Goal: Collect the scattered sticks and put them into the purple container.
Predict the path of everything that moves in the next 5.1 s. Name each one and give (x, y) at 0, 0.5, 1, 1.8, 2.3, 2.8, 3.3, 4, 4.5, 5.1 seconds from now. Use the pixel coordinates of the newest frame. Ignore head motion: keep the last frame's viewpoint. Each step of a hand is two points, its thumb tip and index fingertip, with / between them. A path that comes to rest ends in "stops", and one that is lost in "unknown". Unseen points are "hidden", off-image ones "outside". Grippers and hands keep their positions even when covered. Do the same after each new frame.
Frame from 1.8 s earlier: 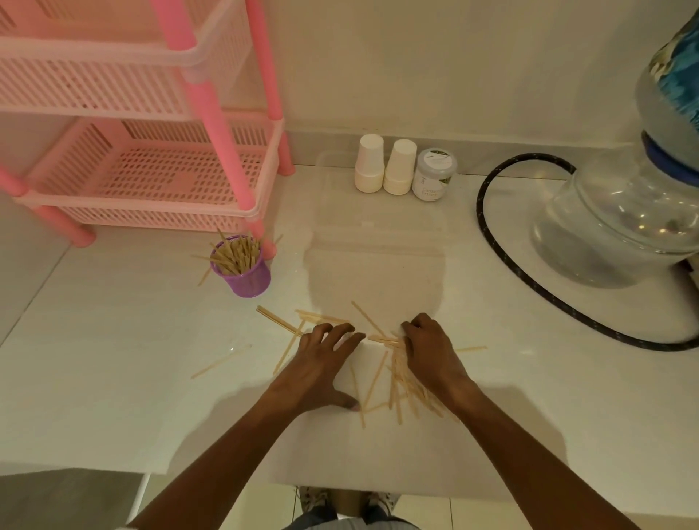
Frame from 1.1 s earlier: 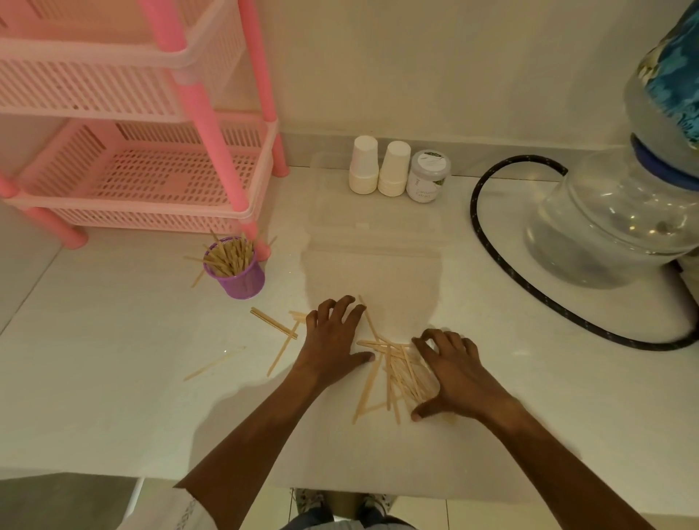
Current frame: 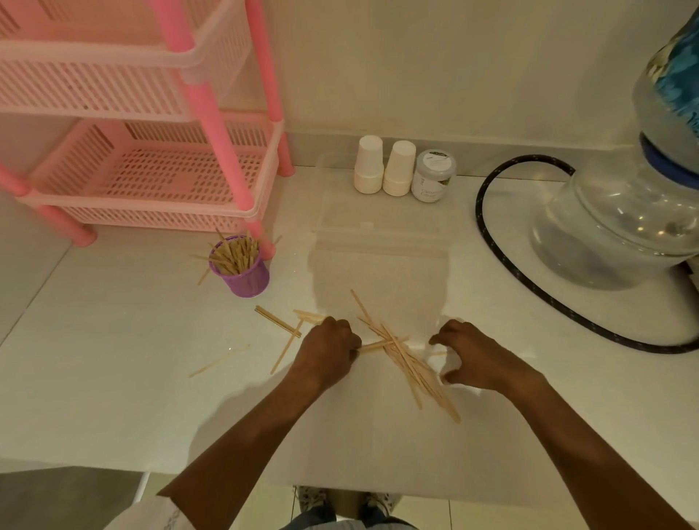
small bunch of wooden sticks: (323, 322) (325, 323) (323, 323) (331, 323) (332, 320) (330, 321) (331, 324) (331, 305) (322, 286) (319, 278)
bunch of wooden sticks: (411, 366) (402, 368) (370, 351) (360, 335) (358, 329) (352, 325) (351, 326) (354, 317) (361, 300) (366, 293)
thin bunch of wooden sticks: (277, 321) (277, 321) (277, 321) (269, 316) (268, 316) (263, 317) (261, 323) (285, 328) stops
left hand: (357, 343)/(359, 342) (356, 335)/(358, 334) (366, 356)/(352, 338) (340, 352)/(331, 298) (337, 326)/(331, 310) (327, 326)/(328, 309) (325, 316)/(325, 315) (312, 301)/(314, 299) (306, 290)/(307, 289) (302, 286)/(304, 284)
right hand: (440, 381)/(429, 339) (410, 381)/(418, 349) (375, 344)/(395, 330) (381, 355)/(373, 300) (367, 330)/(373, 315) (356, 337)/(366, 311) (366, 321)/(361, 318) (364, 325)/(368, 312) (380, 328)/(374, 327) (385, 302)/(378, 307)

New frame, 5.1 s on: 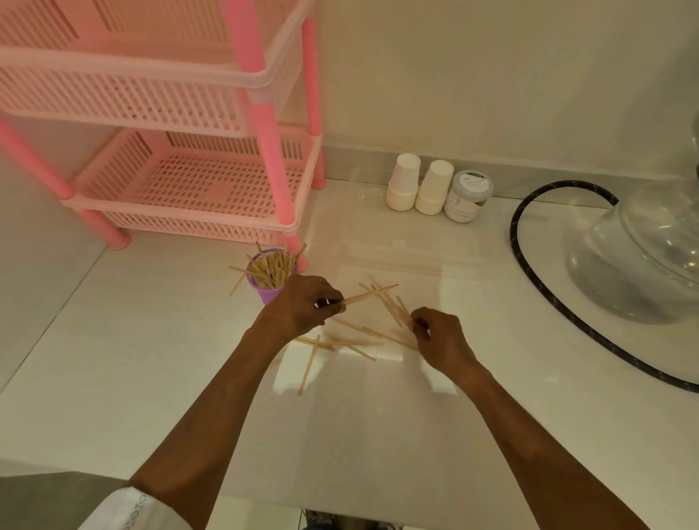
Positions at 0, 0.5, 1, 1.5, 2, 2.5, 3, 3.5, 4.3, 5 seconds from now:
small bunch of wooden sticks: (357, 297) (350, 293) (347, 292) (346, 290) (319, 248) (300, 235) (252, 217) (246, 230) (259, 241) (265, 260)
bunch of wooden sticks: (400, 314) (398, 274) (395, 275) (378, 286) (349, 269) (315, 256) (300, 225) (277, 237) (268, 255) (275, 265)
left hand: (341, 305)/(342, 302) (333, 303)/(334, 300) (330, 305)/(331, 299) (332, 302)/(332, 298) (319, 268)/(318, 261) (305, 251)/(306, 244) (260, 235)/(254, 226) (258, 248)/(253, 239) (264, 259)/(260, 253) (259, 248)/(255, 227)
right hand: (420, 324)/(413, 329) (399, 287)/(391, 282) (393, 291)/(382, 288) (379, 297)/(370, 295) (352, 280)/(342, 281) (320, 269)/(307, 266) (296, 244)/(287, 239) (269, 249)/(272, 249) (255, 230)/(262, 203) (275, 255)/(269, 244)

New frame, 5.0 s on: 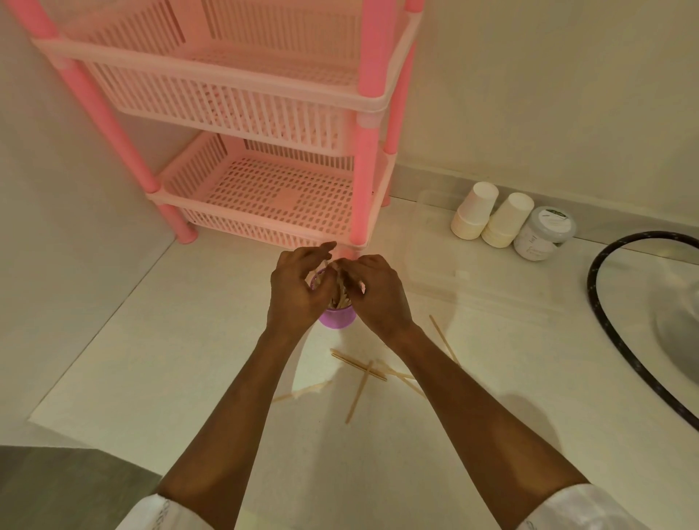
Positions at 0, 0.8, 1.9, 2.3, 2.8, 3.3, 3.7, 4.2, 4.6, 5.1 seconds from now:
thin bunch of wooden sticks: (358, 365) (358, 365) (358, 365) (360, 365) (377, 359) (377, 364) (387, 365) (394, 366) (396, 367) (398, 360)
thin bunch of wooden sticks: (400, 375) (400, 375) (401, 368) (403, 369) (418, 372) (426, 373) (428, 375) (420, 375) (420, 375) (423, 369)
left hand: (330, 268)/(329, 245) (334, 269)/(332, 254) (314, 387)/(309, 385) (338, 368)/(337, 374) (382, 371)/(375, 353) (368, 382)/(369, 348) (374, 370)/(375, 345) (391, 368)/(392, 357) (393, 360)/(393, 356) (386, 362)/(396, 350)
right hand: (343, 276)/(338, 262) (432, 318)/(429, 303) (413, 356)/(415, 351) (416, 367)/(412, 353) (446, 368)/(434, 344) (449, 393)/(447, 368) (426, 387)/(435, 355) (428, 374)/(423, 372) (440, 375)/(433, 377) (445, 387)/(437, 386)

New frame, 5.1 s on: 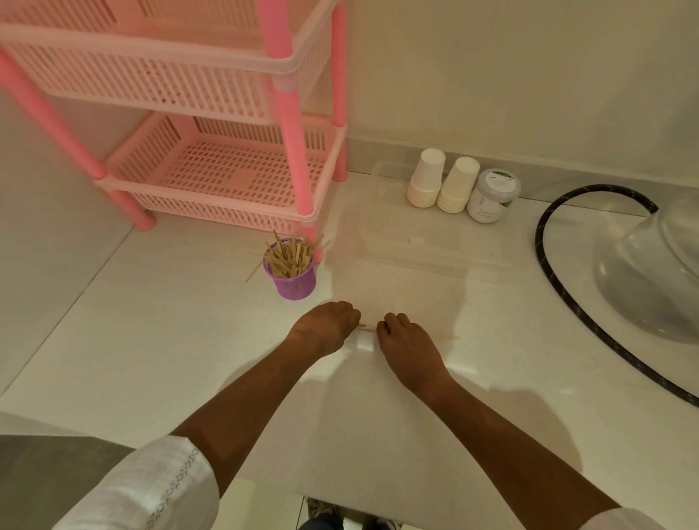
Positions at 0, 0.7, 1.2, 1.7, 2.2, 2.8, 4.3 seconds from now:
thin bunch of wooden sticks: (359, 326) (361, 322) (365, 283) (311, 205) (270, 207) (284, 230) (293, 244)
thin bunch of wooden sticks: (376, 329) (380, 319) (412, 282) (352, 242) (299, 231) (288, 248) hidden
left hand: (344, 327)/(354, 316) (350, 321)/(353, 318) (340, 292)/(345, 290) (306, 234)/(307, 227) (269, 228)/(269, 220) (276, 246)/(278, 235) (304, 228)/(298, 218)
right hand: (399, 345)/(392, 345) (401, 324)/(387, 318) (413, 281)/(407, 277) (355, 241)/(351, 231) (303, 230)/(301, 222) (285, 215)/(284, 188) (415, 303)/(411, 296)

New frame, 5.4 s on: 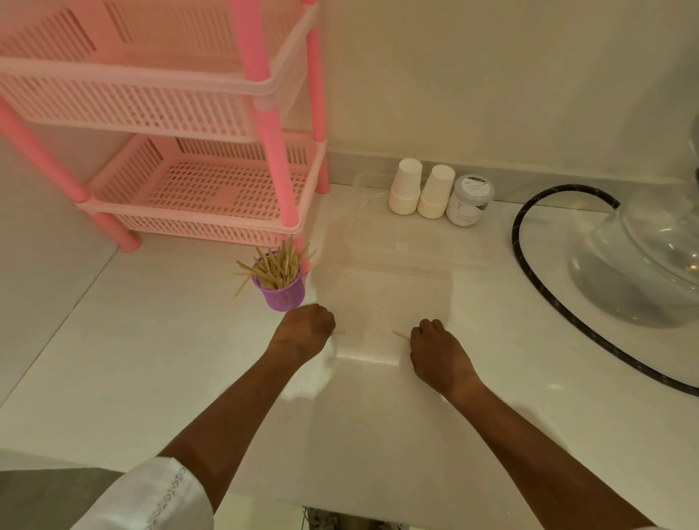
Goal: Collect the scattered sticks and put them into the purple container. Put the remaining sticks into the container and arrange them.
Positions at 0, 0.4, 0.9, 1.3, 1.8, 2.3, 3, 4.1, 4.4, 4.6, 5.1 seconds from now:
purple container: (281, 285) (281, 285) (281, 285) (281, 285) (281, 285) (281, 285) (283, 287) (425, 302) (439, 306) stops
wooden stick: (333, 332) (334, 315) (294, 243) (257, 243) (266, 263) hidden hidden hidden hidden hidden hidden
wooden stick: (411, 338) (377, 313) (299, 238) (264, 228) (263, 254) hidden hidden hidden hidden hidden hidden
left hand: (326, 327)/(329, 325) (332, 308)/(328, 313) (293, 245)/(290, 217) (256, 240)/(249, 219) (260, 261)/(261, 252) (258, 270)/(258, 258) (235, 268)/(258, 258) (397, 273)/(396, 262) (416, 278)/(420, 272) (414, 279)/(413, 271) (331, 256)/(346, 258)
right hand: (420, 343)/(418, 342) (383, 324)/(387, 329) (313, 249)/(315, 205) (284, 235)/(285, 206) (290, 251)/(283, 240) (291, 267)/(282, 253) (282, 301)/(312, 251) (424, 312)/(467, 271) (439, 320)/(481, 281) (437, 322)/(478, 281) (420, 286)/(482, 252)

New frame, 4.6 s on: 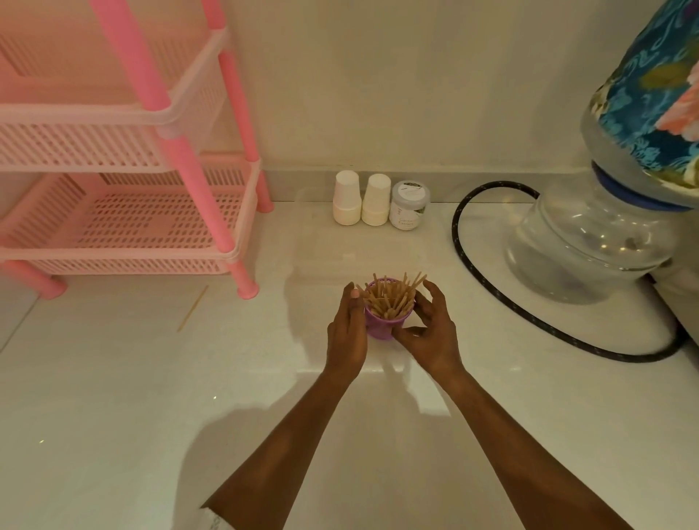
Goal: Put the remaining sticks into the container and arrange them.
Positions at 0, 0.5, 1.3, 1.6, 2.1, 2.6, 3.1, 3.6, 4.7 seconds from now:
wooden stick: (193, 308) (193, 308) (191, 305) (202, 306) (266, 326) (357, 271) (422, 270) (427, 277) (420, 284)
left hand: (355, 290)/(357, 281) (269, 278)/(288, 277) (196, 322)/(187, 321) (184, 322)/(191, 330) (262, 345)/(256, 347) (353, 292)/(351, 294) (356, 283)/(343, 274) (355, 290)/(355, 283) (372, 300)/(378, 286)
right hand: (386, 328)/(421, 282) (360, 297)/(416, 255) (296, 355)/(294, 338) (307, 357)/(303, 346) (312, 345)/(313, 330) (363, 279)/(370, 257) (418, 272)/(429, 244) (427, 275)/(435, 253) (427, 290)/(431, 272)

